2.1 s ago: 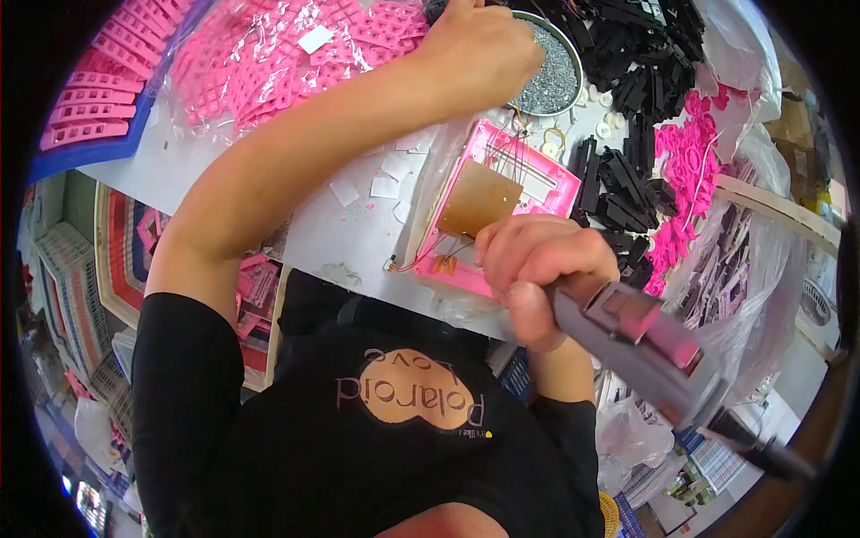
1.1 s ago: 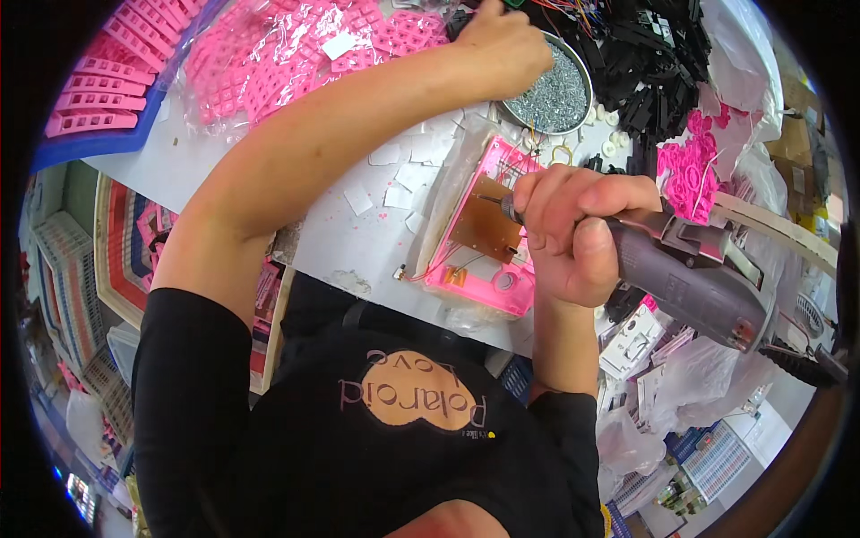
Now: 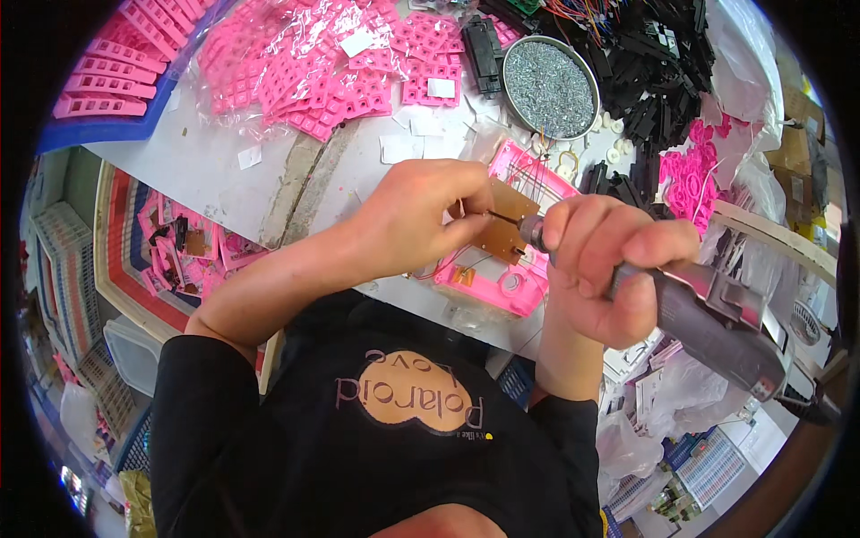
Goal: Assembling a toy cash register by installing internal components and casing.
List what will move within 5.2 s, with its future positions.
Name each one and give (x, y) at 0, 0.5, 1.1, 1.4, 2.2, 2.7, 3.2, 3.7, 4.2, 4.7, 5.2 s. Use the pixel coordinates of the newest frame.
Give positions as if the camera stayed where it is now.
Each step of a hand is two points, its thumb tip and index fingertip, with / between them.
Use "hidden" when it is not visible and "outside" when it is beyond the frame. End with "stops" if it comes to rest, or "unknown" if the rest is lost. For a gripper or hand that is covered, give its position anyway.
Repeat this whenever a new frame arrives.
grey electric screwdriver: (685, 312) (692, 313) (694, 336) (694, 342) (637, 263) (699, 366) (767, 231) (755, 199) stops
left hand: (476, 221)/(472, 212) (478, 250)/(468, 242) (469, 246)/(469, 241) (469, 249)/(466, 244) (447, 210)/(451, 201) (491, 250)/(494, 242) (423, 267)/(416, 248) (432, 279)/(453, 266) (438, 290)/(444, 269) (458, 264)/(451, 253) (464, 262)/(459, 265)
right hand: (634, 311)/(645, 249) (709, 348)/(706, 301) (692, 360)/(690, 312) (683, 367)/(686, 312) (531, 201)/(555, 188) (646, 374)/(660, 307) (741, 205)/(765, 181) (497, 283)/(502, 267) (470, 289)/(474, 276) (488, 285)/(496, 268) (482, 269)/(486, 266)

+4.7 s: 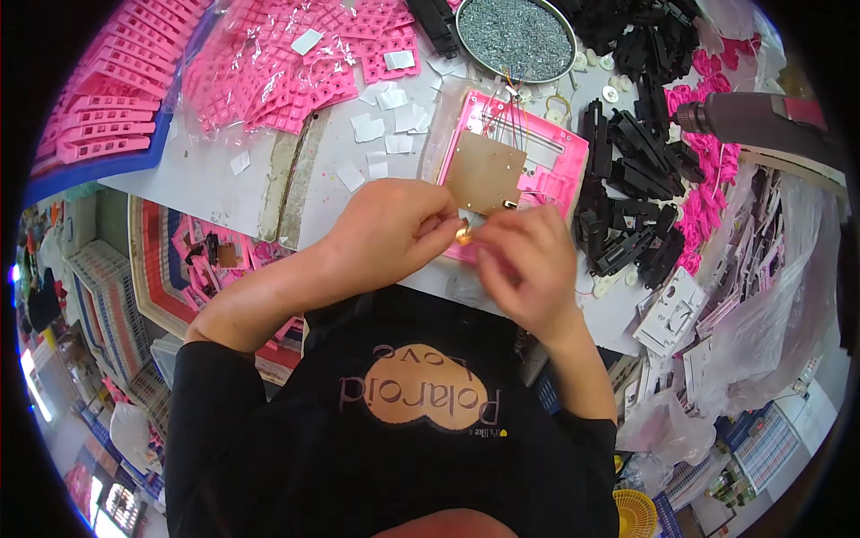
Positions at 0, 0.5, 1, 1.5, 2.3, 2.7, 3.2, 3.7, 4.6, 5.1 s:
small copper-coloured wired pad: (464, 235) (464, 238) (467, 243) (467, 246) (465, 251) (466, 255) (466, 251) (471, 243) (478, 241) (472, 227)
left hand: (451, 231)/(443, 221) (453, 226)/(452, 232) (450, 236)/(451, 231) (441, 236)/(441, 230) (438, 243)/(441, 243) (439, 248)/(442, 251) (452, 248)/(450, 247) (460, 259)/(452, 260) (464, 234)/(469, 230) (456, 218)/(461, 213)
right hand: (483, 249)/(486, 228) (473, 231)/(479, 229) (473, 229)/(482, 227) (476, 232)/(482, 228) (470, 240)/(481, 235) (473, 244)/(477, 236) (471, 258)/(480, 248) (478, 264)/(479, 251) (484, 257)/(486, 249) (477, 247)/(484, 228)

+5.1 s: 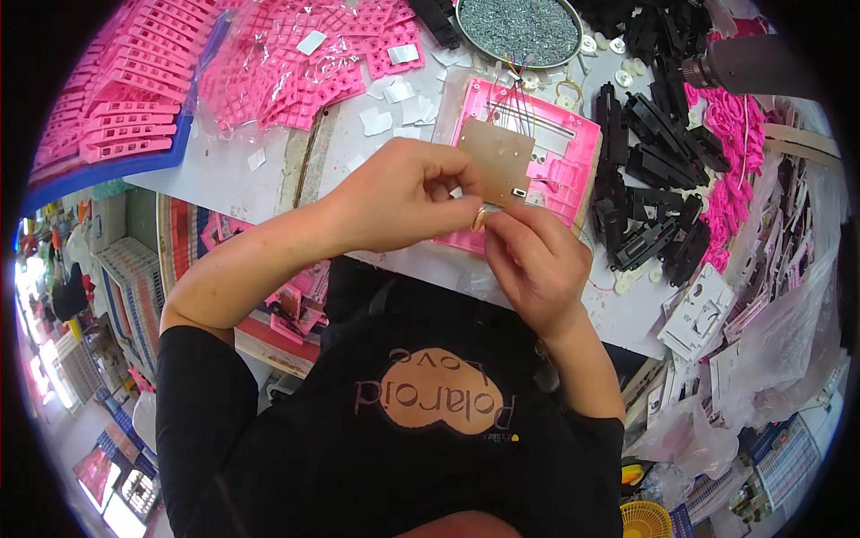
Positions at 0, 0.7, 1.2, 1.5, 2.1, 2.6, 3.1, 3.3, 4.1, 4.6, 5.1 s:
small copper-coloured wired pad: (481, 218) (472, 214) (466, 211) hidden hidden hidden (461, 208) stops
small metal contact on red wire: hidden hidden (407, 231) (427, 229) (473, 226) (525, 265) (530, 268) (528, 267) (537, 273) (535, 265) (535, 265)
left hand: (465, 209)/(471, 204) (472, 211)/(476, 198) (423, 224)/(421, 203) (422, 172)/(423, 196) (459, 238)/(457, 237) (489, 271)/(509, 257) (486, 264)/(512, 256) (484, 267)/(517, 259) (488, 278)/(533, 266) (526, 105)/(511, 79) (464, 101)/(472, 79)
right hand: (488, 238)/(493, 218) (489, 236)/(482, 224) (487, 248)/(476, 212) (479, 247)/(467, 207) (519, 236)/(515, 176) (556, 266)/(559, 253) (550, 279)/(552, 274) (544, 273)/(545, 265) (531, 134)/(549, 133) (555, 126)/(561, 136) (475, 192)/(474, 152)

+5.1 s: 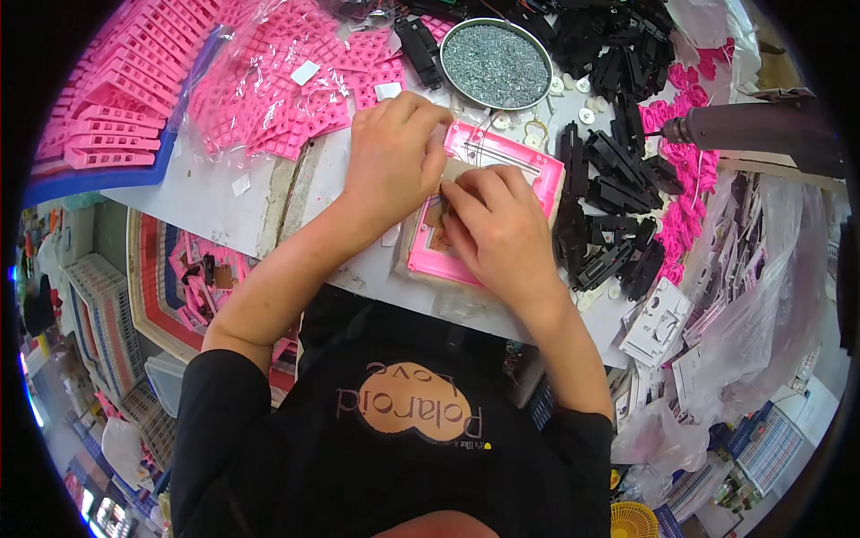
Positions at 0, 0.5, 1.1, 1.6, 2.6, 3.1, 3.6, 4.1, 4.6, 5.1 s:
small metal contact on blue wire: hidden hidden hidden hidden hidden hidden (468, 124) (489, 150) (488, 162) (457, 177)
left hand: (441, 140)/(451, 119) (484, 150)/(487, 141) (493, 164)/(496, 159) (496, 197)/(501, 195) (502, 166)/(497, 164) (503, 177)/(506, 167) (474, 132)/(468, 117) (478, 154)/(485, 135) (467, 167)/(469, 158) (443, 183)/(455, 177)
right hand: (449, 224)/(450, 188) (522, 195)/(523, 161) (515, 224)/(512, 217) (517, 218)/(523, 212) (518, 227)/(515, 205) (508, 220)/(512, 186) (516, 203)/(520, 179) (493, 162)/(495, 144) (497, 185)/(499, 158) (630, 251)/(635, 226)

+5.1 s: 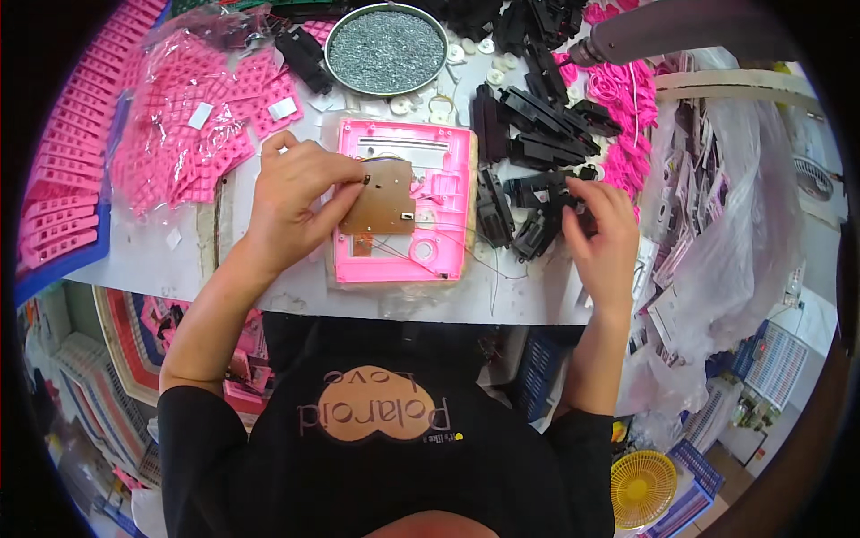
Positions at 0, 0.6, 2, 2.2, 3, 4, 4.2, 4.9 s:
long black plastic housing: hidden hidden hidden (548, 28) (504, 187) (398, 189) stops
small metal contact on blue wire: (367, 178) (387, 175) (380, 158) (383, 159) (373, 155) (389, 164) (389, 176) (388, 169)
left hand: (357, 186)/(364, 178) (374, 184)/(374, 178) (365, 168)/(364, 162) (366, 168)/(368, 162) (358, 166)/(358, 158) (370, 175)/(372, 164) (371, 184)/(372, 171) (371, 185)/(366, 173)
right hand: (574, 210)/(574, 183) (413, 223)/(407, 184) (594, 73)/(597, 60) (559, 39)/(570, 23) (529, 185)/(538, 143) (406, 212)/(401, 155) (415, 210)/(413, 148) (417, 208)/(402, 175)

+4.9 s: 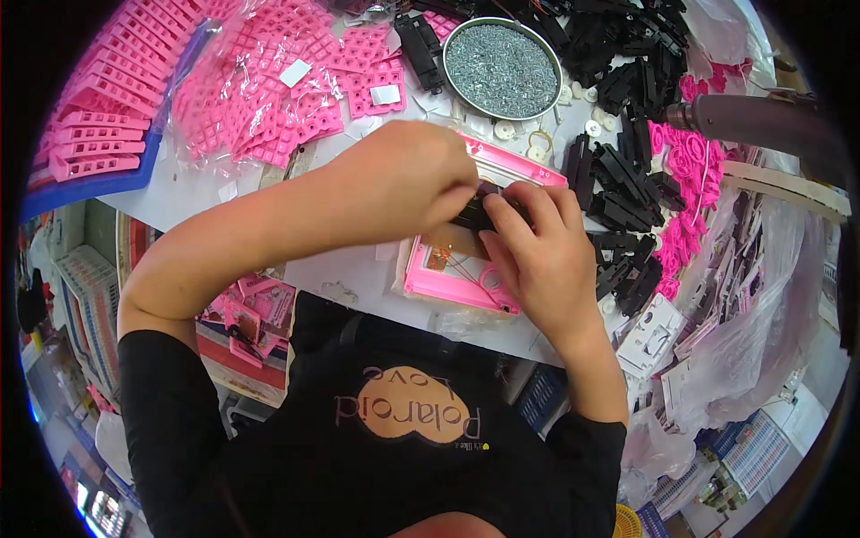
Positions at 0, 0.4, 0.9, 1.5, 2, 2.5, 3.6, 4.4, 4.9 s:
grey electric screwdriver: (755, 125) (755, 125) (755, 125) (749, 128) (676, 254) (660, 277) (777, 125) (707, 155) (733, 261)
long black plastic housing: (481, 213) (477, 216) (482, 216) (490, 211) (489, 222) (482, 221) (511, 178) (491, 163) (491, 163)
left hand: (459, 201)/(456, 187) (474, 193)/(466, 179) (478, 182)/(465, 169) (444, 233)/(472, 190) (458, 244)/(479, 191) (462, 245)/(483, 195) (462, 232)/(480, 166) (501, 81)/(491, 70) (508, 203)/(513, 195)
right hand: (495, 235)/(492, 201) (500, 241)/(498, 204) (668, 253)/(699, 221) (731, 111)/(718, 28) (538, 230)/(584, 160) (483, 235)/(534, 180) (524, 213)/(531, 175) (768, 137)/(729, 37) (711, 242)/(713, 157)

